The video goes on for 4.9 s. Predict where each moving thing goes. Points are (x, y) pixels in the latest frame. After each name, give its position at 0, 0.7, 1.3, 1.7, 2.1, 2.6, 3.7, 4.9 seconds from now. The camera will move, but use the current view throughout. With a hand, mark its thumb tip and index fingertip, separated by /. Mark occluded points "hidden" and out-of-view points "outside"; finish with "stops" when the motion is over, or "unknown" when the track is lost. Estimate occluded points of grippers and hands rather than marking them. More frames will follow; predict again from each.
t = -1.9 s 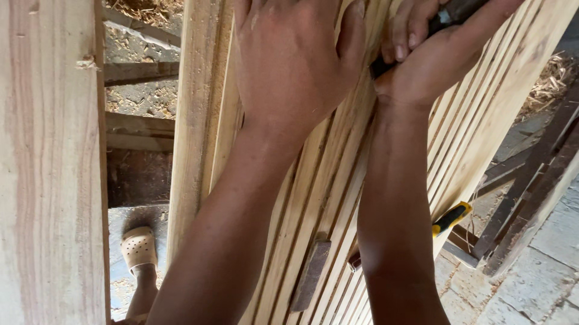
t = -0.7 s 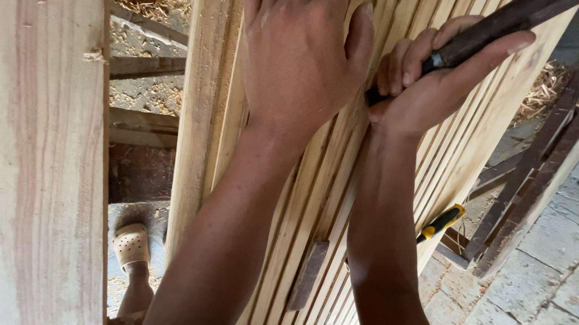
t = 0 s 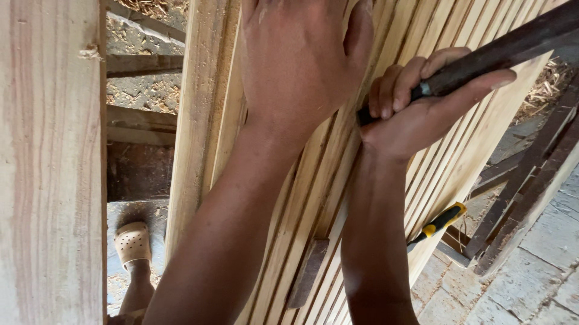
chisel with dark wooden handle: (452, 77) (477, 25) (470, 16) (464, 34) (454, 54) (448, 75) (438, 78) (435, 62)
left hand: (359, 2)/outside (361, 12)/(345, 3) (362, 8)/(347, 0) outside outside outside (357, 0)/outside outside
right hand: (517, 86)/(421, 85) (550, 31)/(444, 28) (533, 26)/(431, 34) (531, 45)/(433, 46) (526, 66)/(423, 68) (519, 92)/(417, 90) (501, 84)/(411, 82) (501, 70)/(405, 73)

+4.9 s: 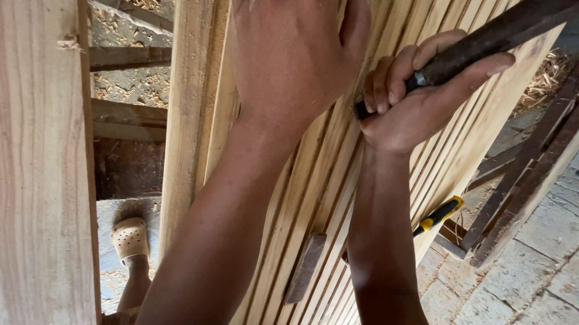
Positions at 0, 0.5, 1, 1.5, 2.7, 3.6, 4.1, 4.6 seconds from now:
chisel with dark wooden handle: (445, 67) (440, 84) (460, 109) (467, 129) (487, 132) (487, 132) (457, 119) (481, 135)
right hand: (513, 77)/(414, 78) (497, 98)/(412, 91) (493, 129)/(429, 116) (511, 161)/(452, 136) (526, 149)/(466, 130) (527, 139)/(470, 124) (492, 113)/(444, 125) (536, 141)/(485, 135)

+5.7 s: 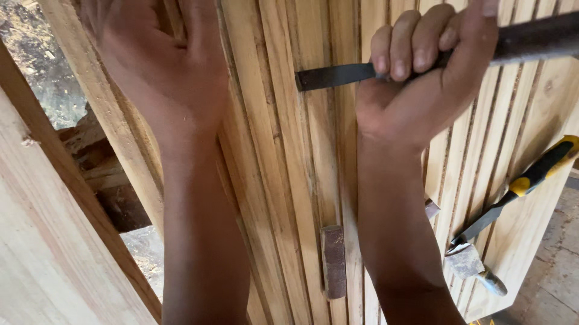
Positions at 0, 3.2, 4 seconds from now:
chisel with dark wooden handle: (430, 61) (408, 74) (415, 74)
left hand: outside/(181, 36) outside/(192, 8) outside/(180, 41)
right hand: (493, 22)/(442, 72) (486, 36)/(464, 43) (495, 28)/(463, 61)

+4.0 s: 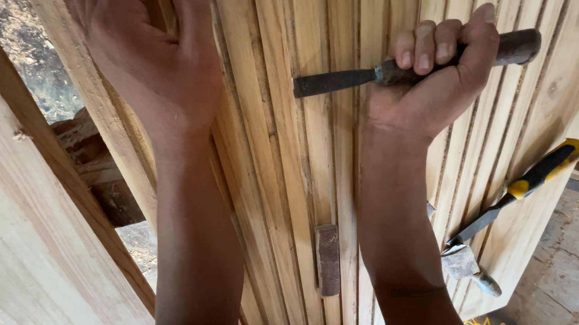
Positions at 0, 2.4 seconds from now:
left hand: outside/(169, 41) outside
right hand: (499, 15)/(465, 51) (507, 36)/(463, 62)

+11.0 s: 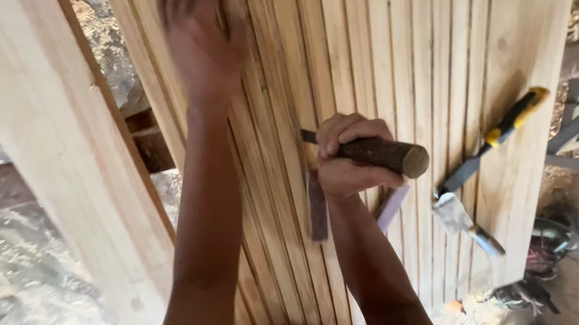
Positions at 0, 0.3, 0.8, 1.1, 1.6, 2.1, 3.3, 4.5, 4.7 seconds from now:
chisel with dark wooden handle: (353, 148) (452, 142) (418, 105) (404, 105) stops
purple-brown sanding block: (318, 206) (318, 206) (318, 206) (318, 206) (277, 162) (268, 175) (264, 130) (252, 98) hidden
left hand: (236, 17)/outside (298, 124)/(298, 88) (236, 148)/(216, 121) (197, 139)/(149, 118) (197, 134)/(145, 111) (197, 127)/(143, 103) (194, 125)/(145, 100) (190, 126)/(136, 97) (189, 127)/(136, 101)
right hand: (419, 183)/(356, 138) (545, 152)/(472, 131) (375, 129)/(391, 112) (293, 197)/(313, 184) (280, 167)/(285, 145) (271, 146)/(271, 115) (268, 135)/(274, 107) (262, 90)/(264, 62) (254, 56)/(252, 21)

